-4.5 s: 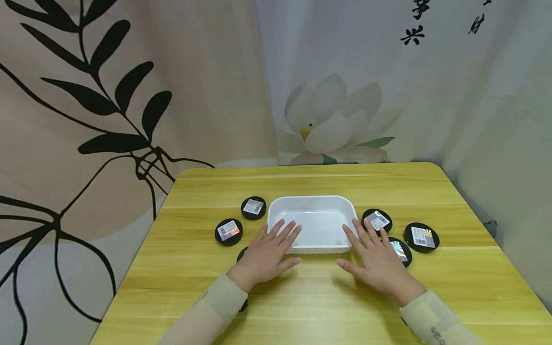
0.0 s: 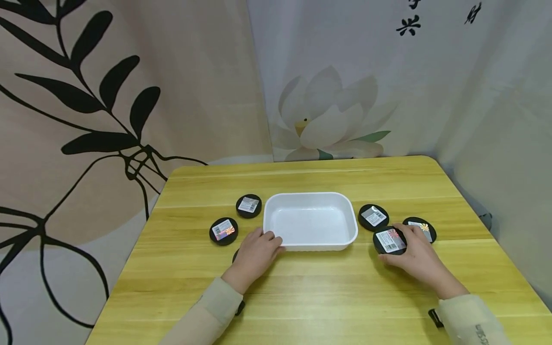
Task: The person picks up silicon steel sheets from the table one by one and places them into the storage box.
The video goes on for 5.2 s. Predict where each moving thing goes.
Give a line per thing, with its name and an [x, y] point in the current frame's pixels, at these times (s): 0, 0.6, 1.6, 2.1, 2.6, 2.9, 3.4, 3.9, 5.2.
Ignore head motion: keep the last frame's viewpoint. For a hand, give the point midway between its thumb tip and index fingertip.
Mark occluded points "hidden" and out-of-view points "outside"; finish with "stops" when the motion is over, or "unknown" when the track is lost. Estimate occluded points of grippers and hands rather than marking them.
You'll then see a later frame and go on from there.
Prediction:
black round disc with barcode label: [390, 241] [377, 229] [352, 219] [342, 218] [332, 215] [328, 215] [321, 214] [314, 215] [303, 205]
right hand: [379, 240] [367, 228] [343, 219] [333, 217] [323, 215] [319, 215] [312, 213] [305, 215] [295, 207]

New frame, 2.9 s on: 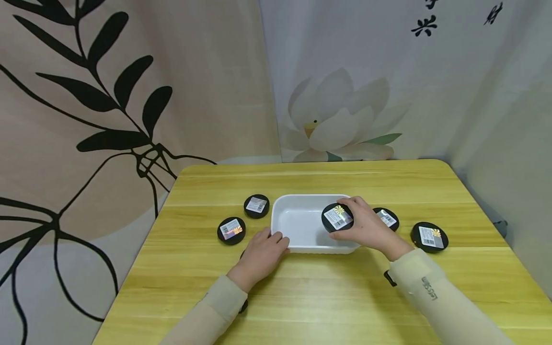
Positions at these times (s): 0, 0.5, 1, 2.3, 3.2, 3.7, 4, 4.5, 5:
black round disc with barcode label: [337, 218] [330, 216] [323, 217] [312, 207] [304, 205] [297, 208] [295, 210] [293, 213] [291, 217]
right hand: [328, 217] [321, 216] [314, 217] [304, 209] [296, 206] [290, 208] [288, 211] [286, 216] [284, 220]

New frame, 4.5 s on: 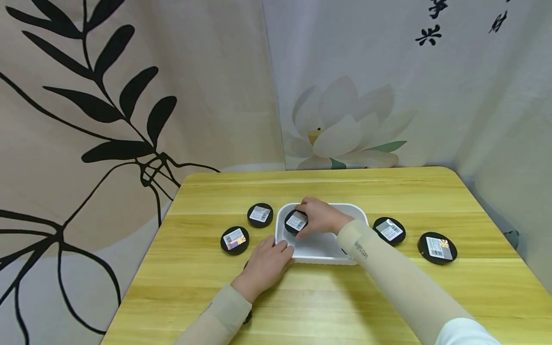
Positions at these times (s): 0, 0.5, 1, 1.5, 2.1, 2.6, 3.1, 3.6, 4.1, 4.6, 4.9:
right hand: [290, 224] [288, 228] [287, 230] [288, 234] [289, 226] [293, 221] [303, 219] [317, 218] [332, 218] [345, 219] [351, 219]

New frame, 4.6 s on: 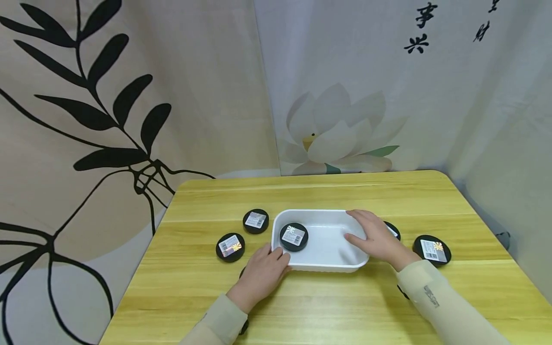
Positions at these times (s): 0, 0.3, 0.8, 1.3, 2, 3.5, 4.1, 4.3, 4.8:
black round disc with barcode label: [392, 231] [392, 231] [392, 231] [392, 231] [382, 232] [379, 231] [378, 225] [379, 224] [378, 220]
right hand: [341, 223] [346, 223] [361, 225] [368, 225] [371, 228] [371, 231] [370, 224] [371, 223] [371, 220]

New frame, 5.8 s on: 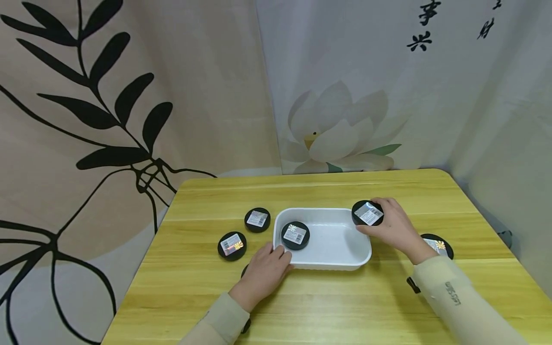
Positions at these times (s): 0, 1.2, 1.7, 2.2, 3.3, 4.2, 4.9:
black round disc with barcode label: [367, 214] [342, 211] [333, 210] [324, 212] [309, 215] [298, 221] [294, 227]
right hand: [359, 212] [333, 211] [324, 211] [315, 213] [300, 216] [289, 222] [285, 229]

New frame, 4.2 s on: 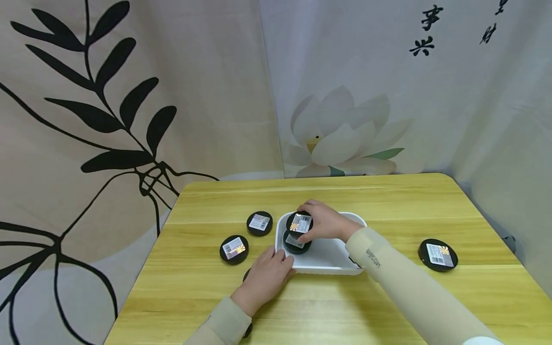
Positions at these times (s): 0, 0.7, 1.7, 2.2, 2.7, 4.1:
black round disc with barcode label: [300, 224] [296, 230] stops
right hand: [292, 225] [287, 232] [286, 236] [286, 237] [286, 236] [299, 226]

